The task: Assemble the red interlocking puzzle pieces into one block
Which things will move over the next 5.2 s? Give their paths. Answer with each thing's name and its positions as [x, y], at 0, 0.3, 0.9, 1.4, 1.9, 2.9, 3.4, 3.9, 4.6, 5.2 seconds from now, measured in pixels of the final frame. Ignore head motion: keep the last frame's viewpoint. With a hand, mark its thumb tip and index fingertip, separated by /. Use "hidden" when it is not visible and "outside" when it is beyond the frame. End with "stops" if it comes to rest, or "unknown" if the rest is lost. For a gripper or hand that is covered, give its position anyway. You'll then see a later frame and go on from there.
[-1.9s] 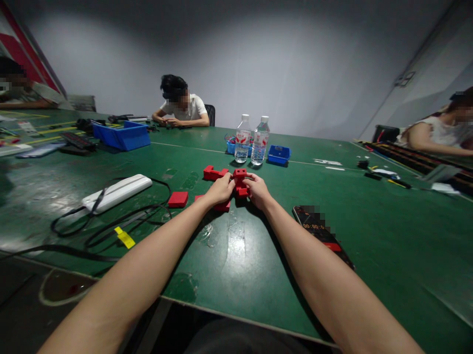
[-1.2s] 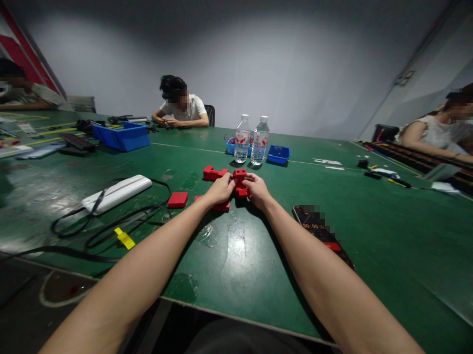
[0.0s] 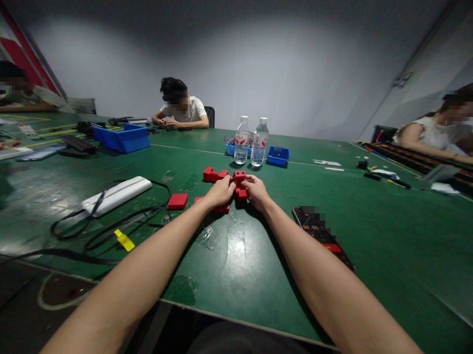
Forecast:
red U-shaped puzzle block: [214, 175] [214, 175] [214, 175] [214, 175] [214, 175] [214, 175] [217, 177] [216, 181] [214, 173] [212, 166]
left hand: [235, 182]/[235, 184] [235, 182]/[235, 185] [234, 182]/[235, 186] [235, 182]/[235, 187] [240, 179]/[234, 188] [230, 182]/[221, 172] [229, 181]/[222, 180] [214, 177]/[212, 172] unknown

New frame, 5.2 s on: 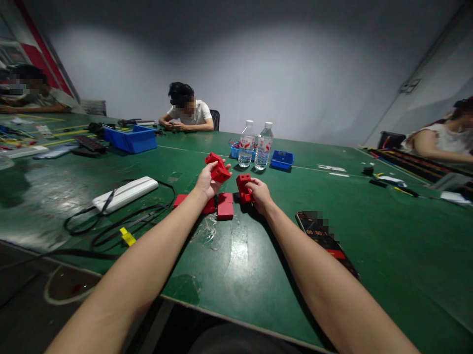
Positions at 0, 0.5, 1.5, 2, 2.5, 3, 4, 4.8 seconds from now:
red U-shaped puzzle block: [218, 168] [222, 173] [224, 178] [224, 180] hidden hidden [224, 183] [224, 183]
flat red square puzzle plate: [225, 198] [225, 198] [225, 198] [225, 198] [225, 198] [225, 198] hidden [236, 182]
left hand: [218, 164]/[221, 161] [226, 171]/[222, 163] [228, 179]/[226, 173] [225, 182]/[221, 179] [240, 183]/[236, 186] [239, 186]/[238, 186] [238, 198]/[223, 193] [238, 174]/[226, 174]

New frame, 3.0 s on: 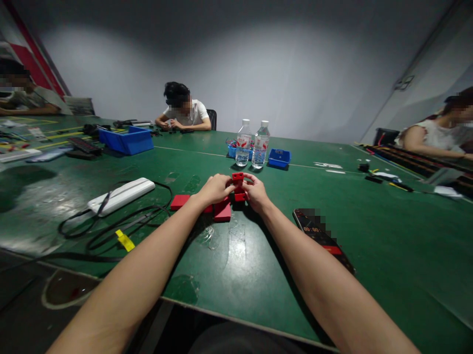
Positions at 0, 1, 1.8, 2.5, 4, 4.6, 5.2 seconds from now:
red notched puzzle block with holes: [239, 187] [244, 187] [248, 182] [242, 185] stops
flat red square puzzle plate: [223, 202] hidden [231, 181] hidden hidden [256, 178] [254, 183]
left hand: [236, 186]/[236, 186] [235, 198]/[220, 193] [235, 173]/[224, 173] [241, 172]/[239, 177] [242, 185]/[237, 178] stops
right hand: [237, 183]/[242, 175] [243, 185]/[243, 177] [245, 177]/[243, 175] [240, 180]/[240, 175] [251, 174]/[252, 176] [263, 171]/[252, 176] [251, 174]/[250, 177]

